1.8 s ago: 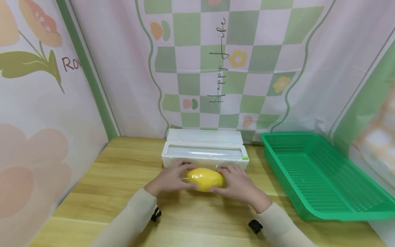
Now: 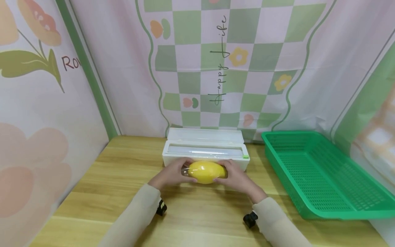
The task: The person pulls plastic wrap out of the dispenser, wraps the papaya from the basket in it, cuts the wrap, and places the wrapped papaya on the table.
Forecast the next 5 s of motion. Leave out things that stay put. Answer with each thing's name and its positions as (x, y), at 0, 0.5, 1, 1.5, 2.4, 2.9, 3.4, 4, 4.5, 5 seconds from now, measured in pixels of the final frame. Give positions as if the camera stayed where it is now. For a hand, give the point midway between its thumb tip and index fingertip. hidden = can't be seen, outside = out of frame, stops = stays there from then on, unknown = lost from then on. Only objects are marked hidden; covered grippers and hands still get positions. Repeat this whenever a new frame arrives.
small green slide cutter: (246, 156) (246, 156) (246, 156) (246, 156) (246, 156) (246, 156) (245, 156) (243, 157) (241, 157) (238, 157)
left hand: (205, 173) (206, 172) (204, 171) (201, 168) (231, 154) (250, 155) (255, 156) (252, 156) (250, 157) (247, 157)
right hand: (223, 172) (223, 172) (232, 165) (252, 151) stops

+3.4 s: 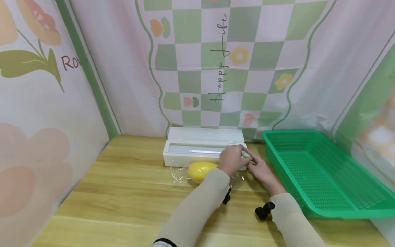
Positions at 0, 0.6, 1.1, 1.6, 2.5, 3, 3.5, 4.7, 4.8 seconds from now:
small green slide cutter: (246, 155) (243, 156) (241, 156) (238, 157) (236, 156) (234, 157) (229, 156) (222, 155) (221, 155)
left hand: (256, 155) (252, 155) (251, 156) (247, 156) (244, 157) (242, 157) (237, 156) (229, 156) (229, 156)

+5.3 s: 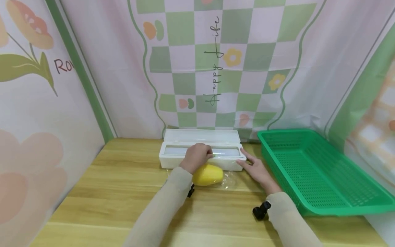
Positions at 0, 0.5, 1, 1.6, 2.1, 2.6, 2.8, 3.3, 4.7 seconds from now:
small green slide cutter: (213, 156) (208, 156) (199, 155) (194, 155) (187, 155) (183, 155) (182, 155) (181, 154) (168, 153)
left hand: (220, 156) (216, 156) (207, 155) (202, 155) (195, 156) (191, 155) (190, 155) (189, 155) (175, 155)

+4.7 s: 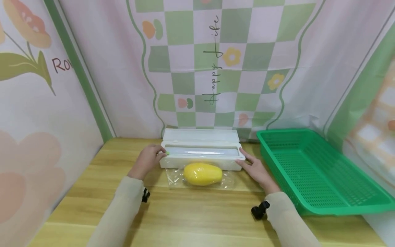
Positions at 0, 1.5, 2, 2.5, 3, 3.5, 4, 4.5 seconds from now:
yellow papaya: (203, 174) (203, 174) (203, 173) (203, 172) (203, 175) (206, 194) (205, 189) (205, 187)
clear plastic wrap sheet: (201, 176) (203, 175) (203, 173) (203, 172) (203, 175) (205, 194) (205, 190) (205, 188)
left hand: (174, 154) (202, 168) (203, 173) (203, 173) (202, 175) (199, 187) (200, 179) (204, 176)
right hand: (247, 153) (225, 166) (217, 173) (218, 171) (221, 175) (227, 190) (221, 175) (216, 178)

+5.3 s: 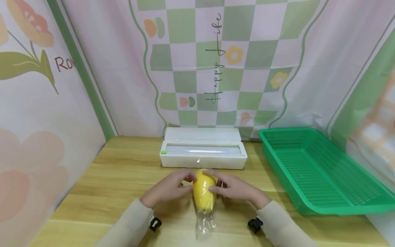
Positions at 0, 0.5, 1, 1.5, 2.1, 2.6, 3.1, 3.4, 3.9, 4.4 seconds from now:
clear plastic wrap sheet: (205, 196) (203, 194) (204, 192) (204, 191) stops
left hand: (203, 184) (201, 204) (208, 213) (209, 201) (212, 198) (210, 196) (211, 196) (211, 195) (207, 192) (207, 181)
right hand: (215, 180) (213, 180) (212, 179) (213, 178) (214, 177) (222, 212) (217, 203) (215, 198) (213, 186) (212, 188)

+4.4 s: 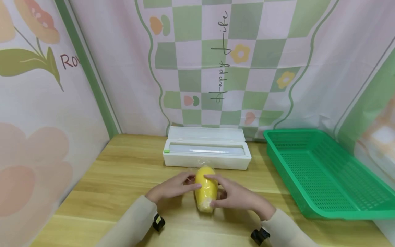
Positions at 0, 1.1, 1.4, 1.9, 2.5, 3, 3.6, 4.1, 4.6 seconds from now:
left hand: (210, 181) (218, 178) (219, 175) (221, 175) (221, 173) (219, 182) (216, 181) (214, 177) unknown
right hand: (215, 188) (214, 192) (214, 190) (214, 188) (214, 185) (216, 181) (222, 188) (223, 181) unknown

